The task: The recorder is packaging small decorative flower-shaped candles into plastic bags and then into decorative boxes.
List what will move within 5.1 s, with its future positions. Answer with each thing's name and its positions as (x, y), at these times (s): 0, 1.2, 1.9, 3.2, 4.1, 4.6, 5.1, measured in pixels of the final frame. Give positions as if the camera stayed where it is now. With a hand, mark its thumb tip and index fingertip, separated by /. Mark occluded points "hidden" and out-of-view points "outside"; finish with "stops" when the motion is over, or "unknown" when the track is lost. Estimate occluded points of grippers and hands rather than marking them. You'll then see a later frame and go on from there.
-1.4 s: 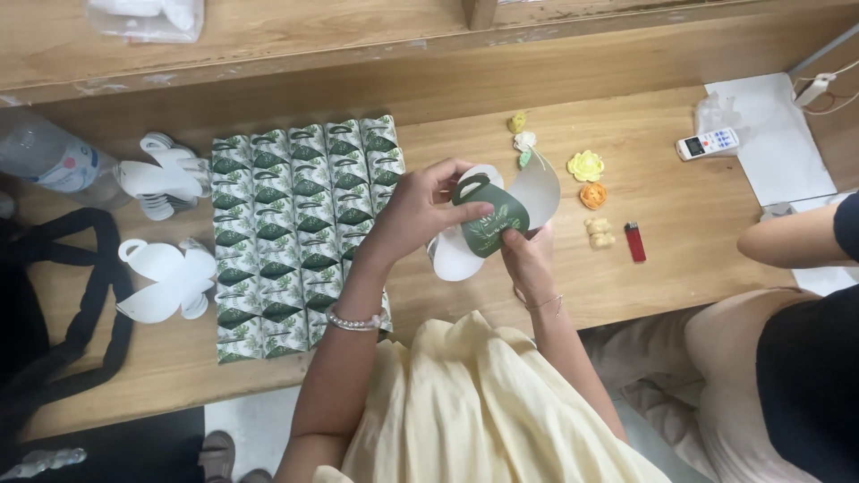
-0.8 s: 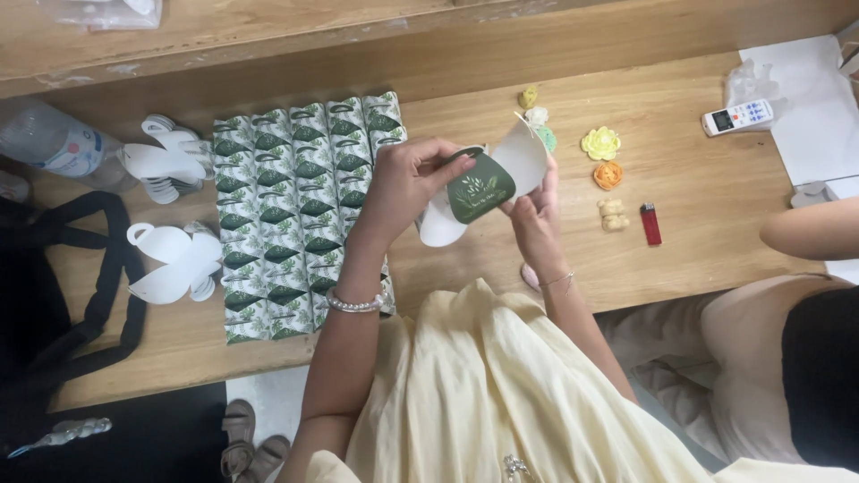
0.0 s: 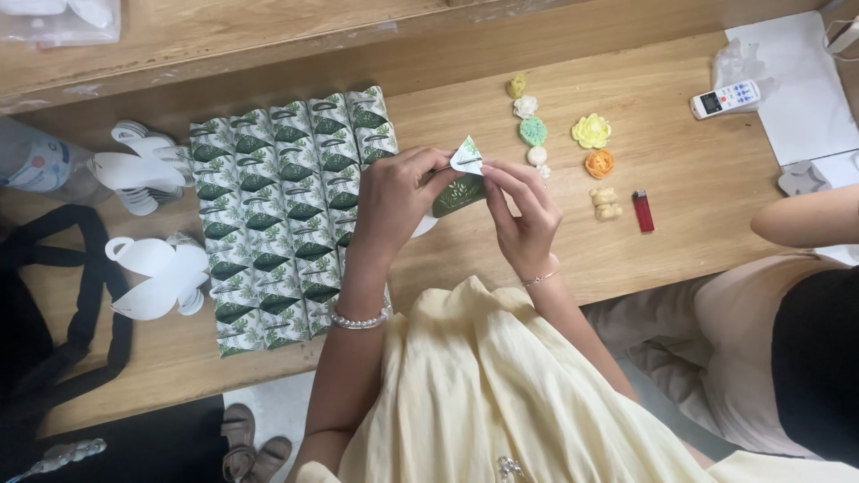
green leaf-patterned paper box: (458, 185) (460, 156) (461, 149) (465, 165) (443, 164) (435, 158) (436, 191)
left hand: (459, 171)/(449, 167) (459, 156)/(452, 156) (444, 158)/(432, 151) (457, 175)/(454, 145) (456, 179)/(451, 175) (425, 161)/(415, 161) (437, 187)/(434, 181)
right hand: (487, 179)/(489, 165) (486, 164)/(477, 152) (503, 162)/(494, 150) (494, 173)/(488, 163) (480, 171)/(480, 174) (479, 170)/(479, 171) (447, 202)/(447, 163)

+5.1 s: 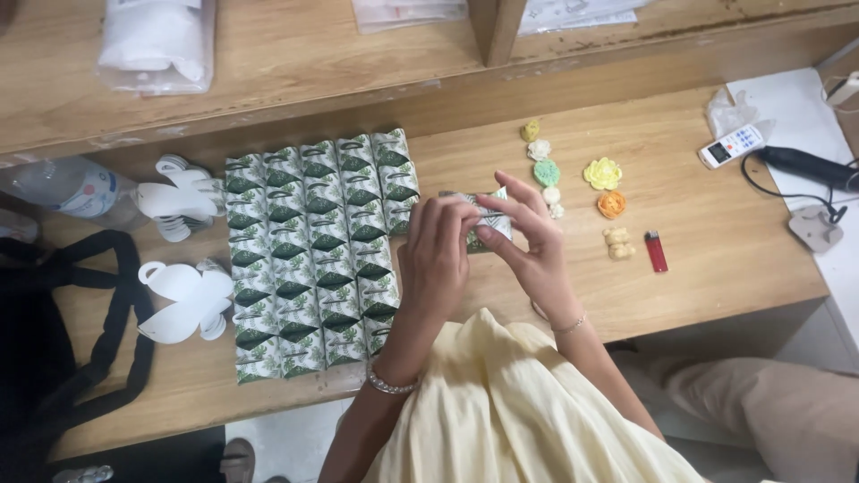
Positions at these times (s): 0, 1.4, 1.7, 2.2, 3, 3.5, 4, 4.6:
green leaf-patterned paper box: (483, 221) (411, 267) (406, 257) (388, 241) (429, 252) stops
left hand: (474, 218)/(472, 213) (432, 349)/(420, 333) (434, 364)/(421, 356) (449, 371)/(435, 362) (479, 359)/(467, 346) (420, 413)/(409, 395) (344, 425)/(330, 408) (556, 328)/(570, 287)
right hand: (480, 233)/(481, 197) (421, 286)/(416, 242) (416, 276)/(421, 233) (393, 260)/(401, 211) (584, 299)/(579, 290) (523, 330)/(528, 304) (418, 326)/(411, 306) (617, 285)/(615, 264)

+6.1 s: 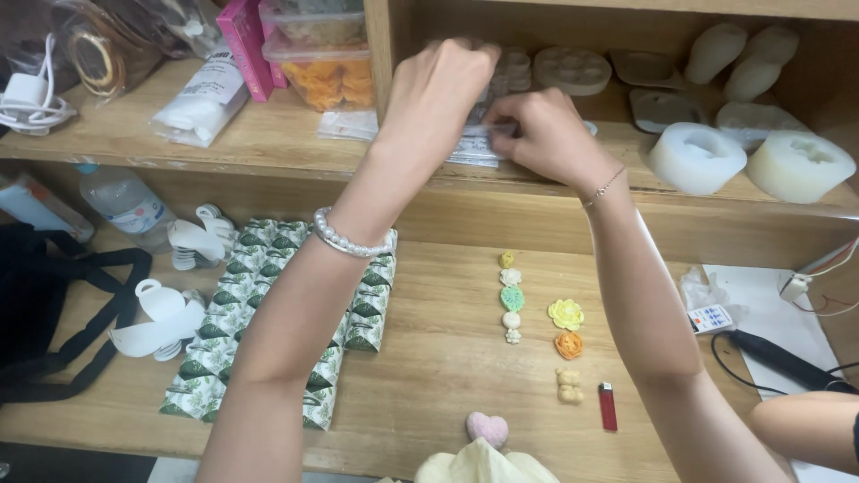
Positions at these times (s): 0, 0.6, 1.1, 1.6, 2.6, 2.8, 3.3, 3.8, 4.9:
stack of printed plastic bags: (472, 142) (533, 153) (486, 177) (473, 199) (448, 239) (489, 238) (519, 224) (524, 232) (526, 225)
printed plastic bag: hidden hidden hidden hidden hidden hidden (453, 338) (503, 195) (541, 193)
translucent square silicone mold: hidden (444, 67) hidden hidden hidden hidden hidden hidden (342, 137)
left hand: (461, 85)/(476, 65) (447, 114)/(466, 96) (442, 168)/(448, 143) (460, 229)/(431, 205) (470, 248)/(466, 176) (484, 244)/(483, 174) (478, 264)/(494, 175) (485, 289)/(497, 193) (466, 234)/(473, 199)
right hand: (494, 136)/(489, 127) (585, 154)/(575, 162) (507, 176)/(494, 172) (647, 270)/(642, 280) (441, 303)/(449, 264) (420, 290)/(427, 261) (463, 334)/(460, 312) (527, 164)/(539, 165) (560, 172)/(593, 151)

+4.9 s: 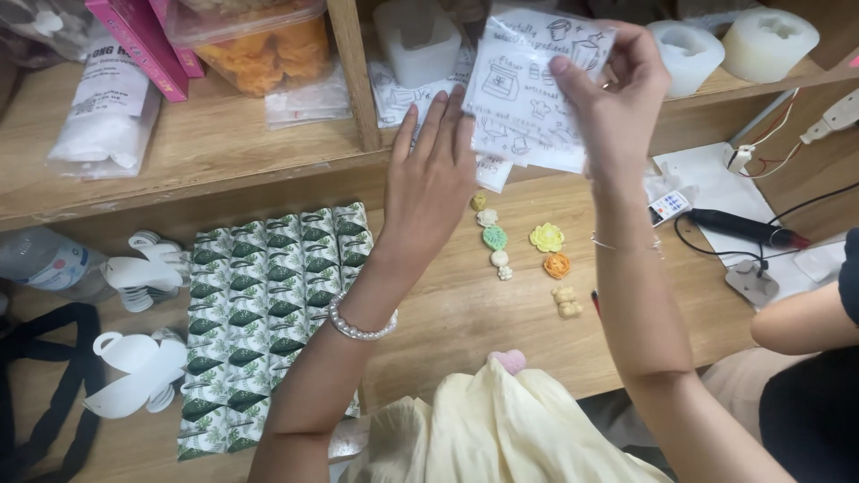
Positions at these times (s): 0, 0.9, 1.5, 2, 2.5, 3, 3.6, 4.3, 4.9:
stack of printed plastic bags: (490, 141) (500, 102) (545, 88) (544, 65) (520, 63) (521, 36) (519, 41) (493, 25) (455, 50)
left hand: (463, 153)/(467, 111) (468, 133)/(490, 106) (513, 175)/(466, 62) (525, 64)/(484, 1) (499, 47)/(483, 8) (488, 46)/outside (463, 61)/outside (413, 26)/outside (420, 5)/outside
right hand: (557, 59)/(589, 27) (556, 77)/(575, 52) (584, 66)/(607, 10) (571, 62)/(616, 10) (537, 50)/(568, 14) (533, 48)/(549, 24) (527, 50)/(557, 9) (515, 24)/outside (466, 33)/outside

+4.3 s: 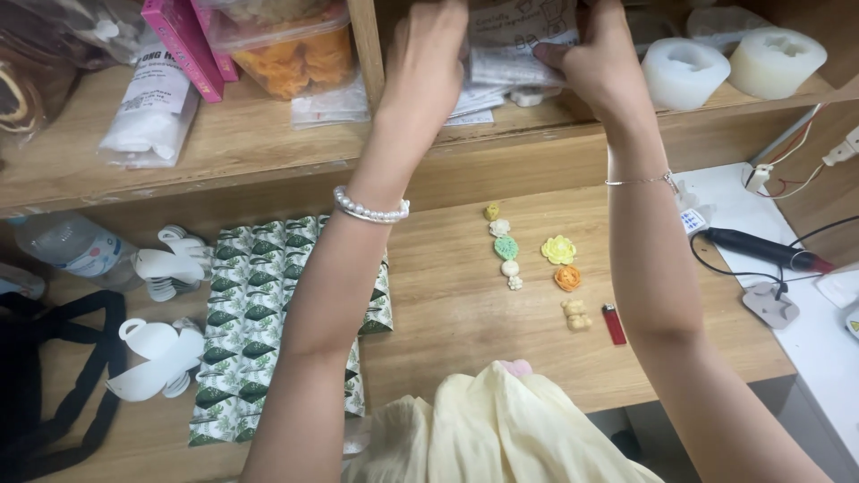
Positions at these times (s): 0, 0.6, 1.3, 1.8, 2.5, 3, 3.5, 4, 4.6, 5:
stack of printed plastic bags: (517, 47) (480, 70) (468, 72) (481, 62) (490, 86) stops
white flat silicone flower mold: (533, 95) (533, 95) (533, 95) (533, 95) (533, 95) (599, 74) (623, 58) (584, 70) (588, 64) (590, 60)
translucent square silicone mold: hidden hidden hidden (463, 32) (452, 16) (459, 50) (459, 50) (454, 45) (449, 39) (442, 35)
left hand: (440, 47)/(462, 8) (447, 27)/(451, 7) (444, 46)/(462, 4) (435, 55)/(445, 31) (473, 86)/(461, 50) (602, 142)/(556, 33) (586, 115)/(552, 30) (543, 80)/(508, 8) (437, 77)/(437, 41) (446, 77)/(440, 43)
right hand: (538, 46)/outside (490, 54)/(495, 7) (464, 60)/(480, 24) (487, 111)/(470, 99) (589, 61)/(617, 20) (597, 78)/(624, 36) (647, 76)/(663, 36) (608, 56)/(617, 42) (481, 80)/(484, 47) (483, 107)/(489, 75)

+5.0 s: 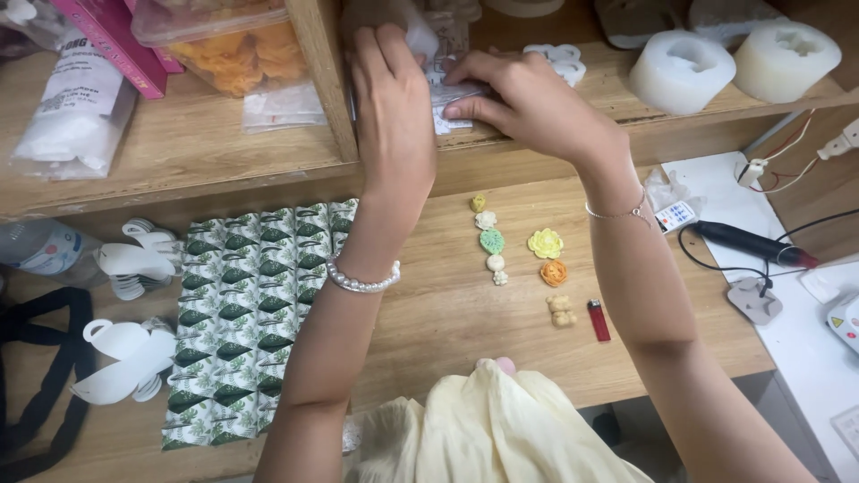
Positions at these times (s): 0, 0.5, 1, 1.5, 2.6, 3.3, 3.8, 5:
printed plastic bag: hidden (448, 84) (464, 78) (459, 47) (526, 276) (478, 283) (459, 288) (436, 318)
translucent square silicone mold: (396, 27) (400, 29) (408, 23) (418, 16) (411, 29) stops
left hand: (407, 74)/(396, 35) (419, 52)/(399, 45) (422, 56)/(402, 47) (425, 61)/(421, 28) (529, 317)/(486, 238) (473, 295)/(468, 273) (441, 300)/(454, 275) (412, 317)/(422, 317)
right hand: (447, 112)/(454, 73) (465, 91)/(473, 82) (470, 96)/(496, 79) (498, 29)/(497, 19) (553, 286)/(564, 280) (498, 305)/(501, 267) (463, 346)/(446, 325) (458, 385)/(453, 379)

